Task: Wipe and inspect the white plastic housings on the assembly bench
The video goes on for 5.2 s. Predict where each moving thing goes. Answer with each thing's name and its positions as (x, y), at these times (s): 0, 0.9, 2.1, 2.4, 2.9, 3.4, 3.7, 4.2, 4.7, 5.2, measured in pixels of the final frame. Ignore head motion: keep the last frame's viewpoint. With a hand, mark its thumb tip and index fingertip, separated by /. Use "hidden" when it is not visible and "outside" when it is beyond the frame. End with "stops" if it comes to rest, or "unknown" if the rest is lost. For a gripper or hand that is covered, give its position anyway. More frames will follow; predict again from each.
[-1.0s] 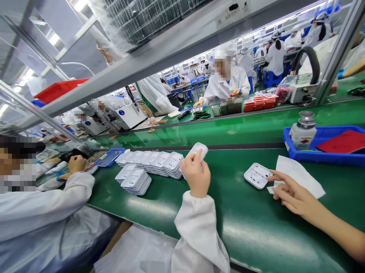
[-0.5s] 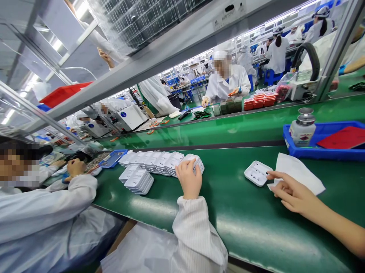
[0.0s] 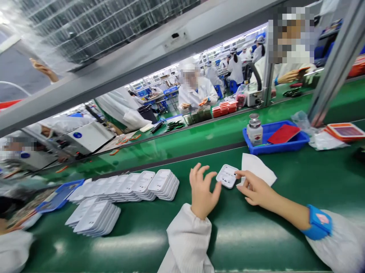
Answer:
white plastic housing: (228, 176) (232, 177) (233, 182) stops
left hand: (217, 181)/(215, 175) (228, 176)/(230, 178) (226, 174)/(230, 178) (233, 180)/(232, 178) (235, 184)/(232, 178) stops
right hand: (240, 187)/(235, 176) (239, 182)/(236, 171) (239, 183)/(238, 183) stops

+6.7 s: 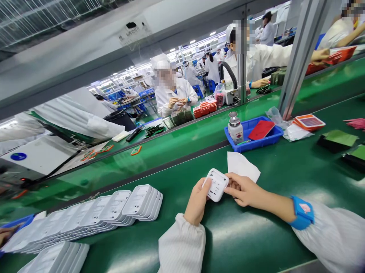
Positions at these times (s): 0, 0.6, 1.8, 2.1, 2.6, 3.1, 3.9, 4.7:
left hand: (211, 178)/(214, 184) (210, 177)/(214, 182) (214, 181)/(217, 184) (215, 181)/(217, 184) (215, 182)/(217, 184) (215, 182)/(217, 183) (207, 176)/(216, 177) (210, 178)/(219, 177)
right hand: (223, 190)/(221, 185) (224, 187)/(220, 186) (228, 188)/(218, 181) (229, 188)/(219, 183) (229, 189)/(219, 182) (229, 190)/(219, 181) (224, 184)/(221, 168) (222, 189)/(218, 173)

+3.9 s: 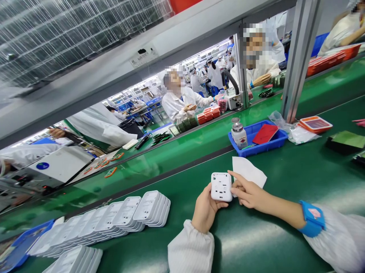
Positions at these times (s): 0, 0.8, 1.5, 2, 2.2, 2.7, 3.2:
white plastic housing: (221, 187) (222, 188) (226, 185) (228, 187) (229, 187) (231, 186) (167, 187)
left hand: (213, 182)/(222, 182) (215, 183)/(225, 182) (230, 193)/(227, 188) (230, 196)/(227, 195) (230, 196)/(228, 194) (232, 199)/(229, 196) (176, 193)/(176, 188)
right hand: (230, 189)/(226, 173) (228, 194)/(224, 178) (230, 188)/(227, 174) (232, 187)/(228, 179) (232, 187)/(228, 177) (234, 180)/(231, 171) (232, 186)/(230, 174)

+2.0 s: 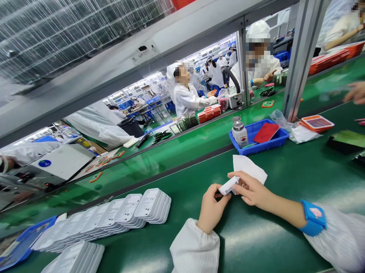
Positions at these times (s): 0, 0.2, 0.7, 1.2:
white plastic housing: (229, 186) (230, 185) (231, 184) (168, 185)
left hand: (230, 194)/(228, 193) (230, 194)/(228, 193) (232, 197)/(229, 194) (177, 191)/(177, 186)
right hand: (233, 185)/(228, 178) (233, 185)/(228, 175) (235, 178)/(231, 170) (233, 184)/(231, 173)

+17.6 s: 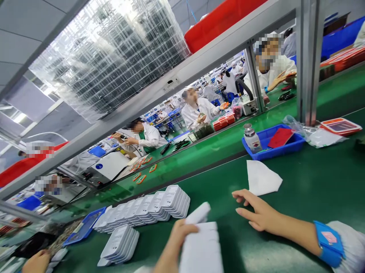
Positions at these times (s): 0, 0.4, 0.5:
stack of white plastic housings: (201, 243) (239, 202) (238, 200)
left hand: outside/(207, 224) (237, 221)/(232, 182) (239, 220)/(225, 179)
right hand: (238, 210)/(233, 197) (247, 181)/(240, 173) (243, 196)/(238, 175)

